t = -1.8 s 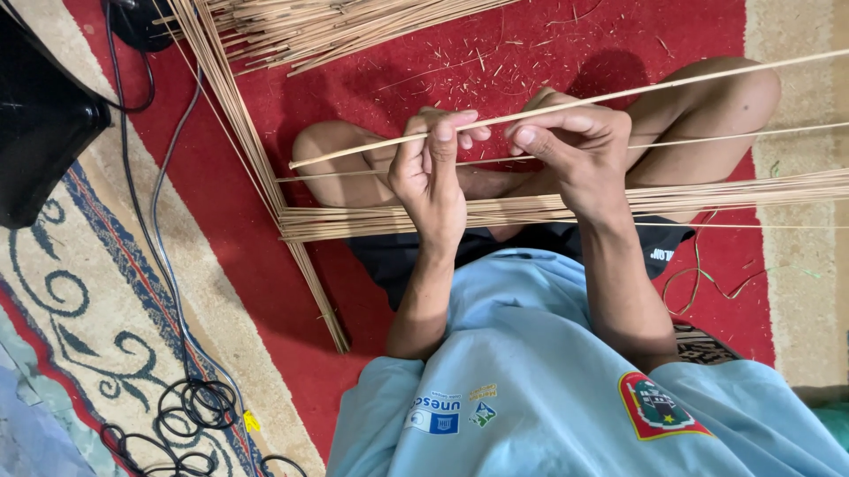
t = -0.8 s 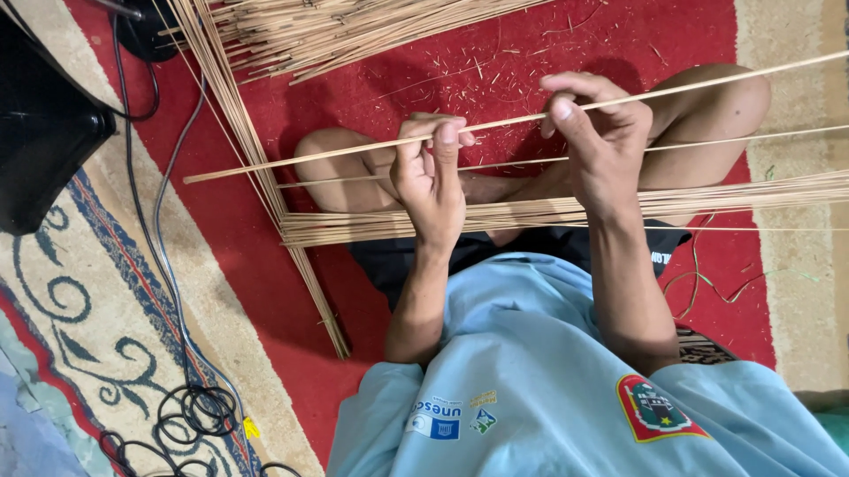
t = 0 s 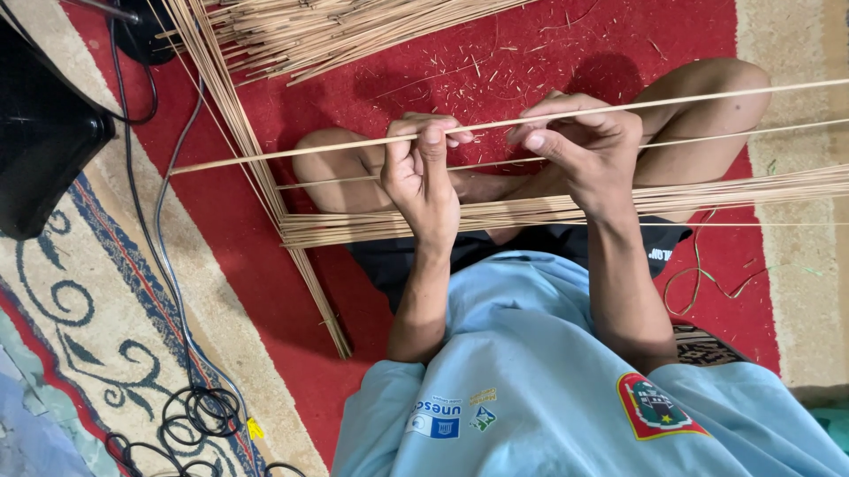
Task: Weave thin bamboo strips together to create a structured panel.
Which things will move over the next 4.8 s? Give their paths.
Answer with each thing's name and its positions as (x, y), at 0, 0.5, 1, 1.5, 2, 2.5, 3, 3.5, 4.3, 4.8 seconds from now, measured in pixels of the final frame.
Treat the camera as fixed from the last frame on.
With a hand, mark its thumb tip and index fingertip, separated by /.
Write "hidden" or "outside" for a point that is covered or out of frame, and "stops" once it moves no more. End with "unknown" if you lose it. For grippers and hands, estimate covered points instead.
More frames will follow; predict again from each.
long thin bamboo strip: (511, 123) (506, 121) (487, 120) (457, 122) (440, 130) (463, 136) (473, 134) (451, 127) stops
left hand: (434, 126)/(453, 131) (451, 126)/(461, 122) (456, 122)/(467, 118) (461, 121)/(469, 115) (433, 124)/(457, 129) (467, 126)/(484, 127) (445, 135)/(472, 134) (451, 123)/(466, 119) (467, 119)/(477, 112) (489, 120)/(502, 114)
right hand: (519, 137)/(526, 115) (528, 122)/(527, 110) (567, 96)/(548, 90) (558, 97)/(551, 84) (559, 110)/(545, 110) (518, 120)/(517, 130) (517, 115)/(512, 129) (551, 105)/(539, 103) (559, 96)/(558, 68) (559, 102)/(556, 98)

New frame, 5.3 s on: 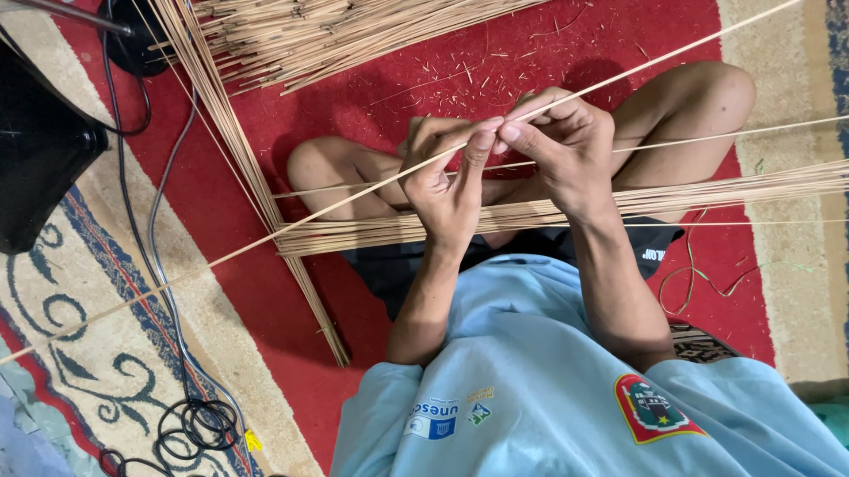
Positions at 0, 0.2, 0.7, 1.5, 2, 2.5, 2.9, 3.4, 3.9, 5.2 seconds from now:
long thin bamboo strip: (444, 154) (443, 146) (439, 139) (432, 122) (431, 129) (434, 128) (431, 125) (432, 121) (427, 126) (373, 140)
left hand: (487, 133)/(496, 119) (477, 130)/(489, 122) (479, 127)/(483, 125) (447, 115)/(449, 112) (459, 120)/(460, 118) (455, 119)/(460, 117) (465, 115)/(473, 111) (417, 117)/(424, 124) (440, 118)/(446, 122) (413, 127)/(423, 126)
right hand: (500, 127)/(503, 124) (496, 133)/(498, 125) (534, 114)/(540, 114) (530, 117)/(531, 116) (550, 106)/(559, 70) (567, 97)/(556, 76) (554, 97)/(535, 89) (580, 91)/(563, 107) (584, 88)/(572, 100) (633, 100)/(616, 56)

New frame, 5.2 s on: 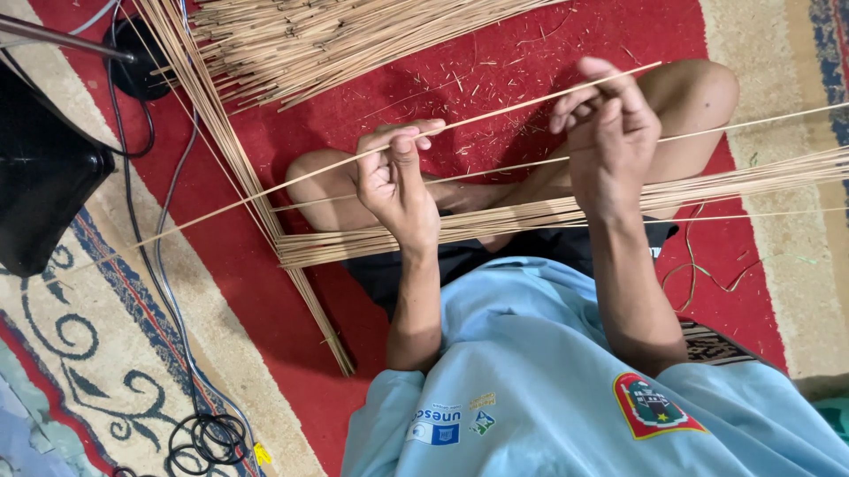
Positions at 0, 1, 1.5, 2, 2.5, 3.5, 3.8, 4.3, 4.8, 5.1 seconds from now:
long thin bamboo strip: (365, 154) (436, 122) (467, 121) (466, 133) (551, 125) (534, 156) (531, 152) (539, 162) stops
left hand: (403, 139)/(413, 138) (389, 134)/(421, 129) (406, 132)/(436, 129) (420, 132)/(449, 131) (162, 236)/(169, 218) (424, 183)/(434, 179) (432, 181)/(435, 168) (396, 87)/(398, 81) (398, 73)/(393, 69) (385, 51)/(383, 48)
right hand: (615, 106)/(598, 64) (677, 55)/(653, 67) (638, 60)/(624, 74) (516, 145)/(518, 103) (619, 117)/(606, 110) (550, 159)/(547, 151) (546, 152)/(546, 144) (506, 20)/(516, 6) outside outside

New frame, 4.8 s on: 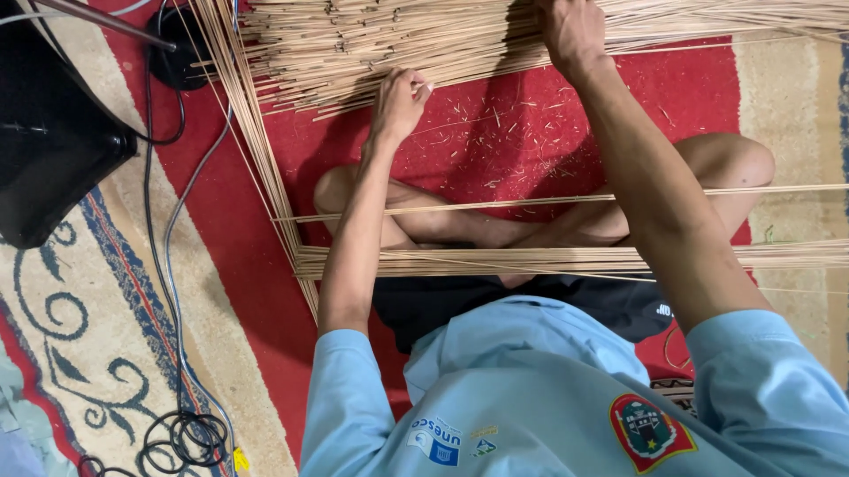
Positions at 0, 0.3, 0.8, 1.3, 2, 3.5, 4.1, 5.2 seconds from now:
long thin bamboo strip: hidden (601, 14) (629, 33) (669, 179) (671, 180) (666, 194) (680, 176) (680, 188)
left hand: (429, 88)/(424, 83) (421, 66)/(418, 63) (394, 78)/(414, 75) (462, 201)/(471, 187) (518, 222)/(521, 217) (496, 225)/(497, 223) (512, 221)/(518, 216) (508, 214)/(514, 207)
right hand: outside/(546, 13) (547, 8)/(547, 10) (608, 34)/(630, 30) (589, 166)/(569, 185) (581, 183)/(567, 191) (570, 195)/(561, 188) (522, 197)/(519, 197) (516, 211)/(517, 210)

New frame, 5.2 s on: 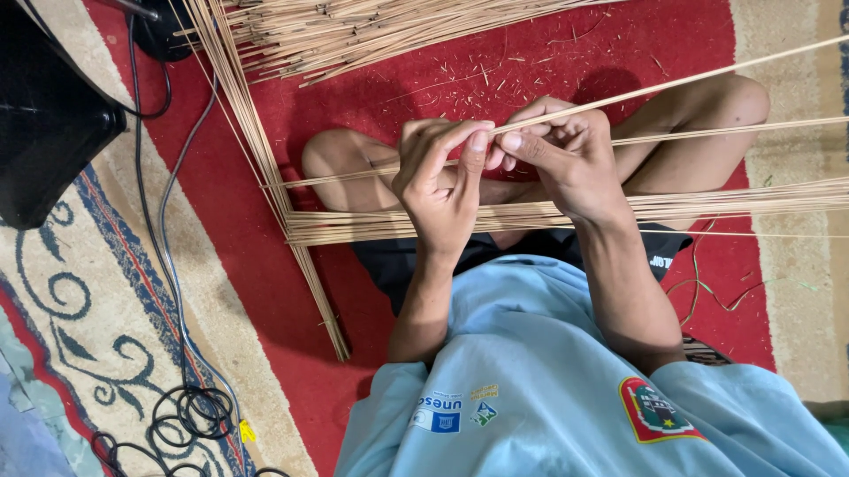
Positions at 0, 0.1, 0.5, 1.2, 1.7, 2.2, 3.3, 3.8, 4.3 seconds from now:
long thin bamboo strip: (657, 87) (657, 85) (654, 83) (649, 92) (653, 101) (654, 98) (645, 109) (641, 116) (635, 136)
left hand: (483, 132)/(489, 123) (484, 132)/(489, 123) (472, 127)/(479, 132) (459, 127)/(460, 119) (473, 142)/(485, 146) (478, 150)/(498, 141) (400, 176)/(478, 134) (496, 135)/(486, 142) (475, 128)/(506, 130)
right hand: (496, 137)/(497, 137) (497, 136)/(501, 135) (510, 131)/(510, 136) (585, 94)/(571, 108) (599, 95)/(574, 116) (590, 96)/(567, 119) (592, 103)/(572, 118) (575, 113)/(560, 131) (567, 133)/(552, 135)

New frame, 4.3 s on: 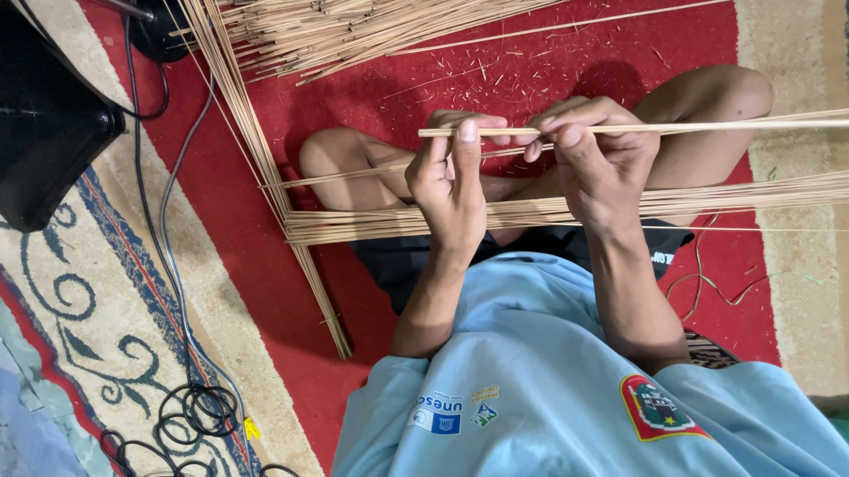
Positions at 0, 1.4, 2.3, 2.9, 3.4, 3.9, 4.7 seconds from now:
long thin bamboo strip: (634, 129) (634, 116) (625, 126) (624, 107) (610, 120) (591, 118) (537, 122)
left hand: (471, 123)/(503, 125) (482, 139)/(495, 135) (465, 139)/(480, 140) (460, 136)/(494, 129) (475, 135)/(488, 134) (456, 137)/(475, 134) (445, 137)/(458, 130)
right hand: (565, 126)/(551, 129) (549, 124)/(533, 129) (523, 169)/(505, 142) (548, 119)/(536, 110) (563, 114)/(579, 65) (583, 106)/(614, 43) (566, 101)/(601, 39)

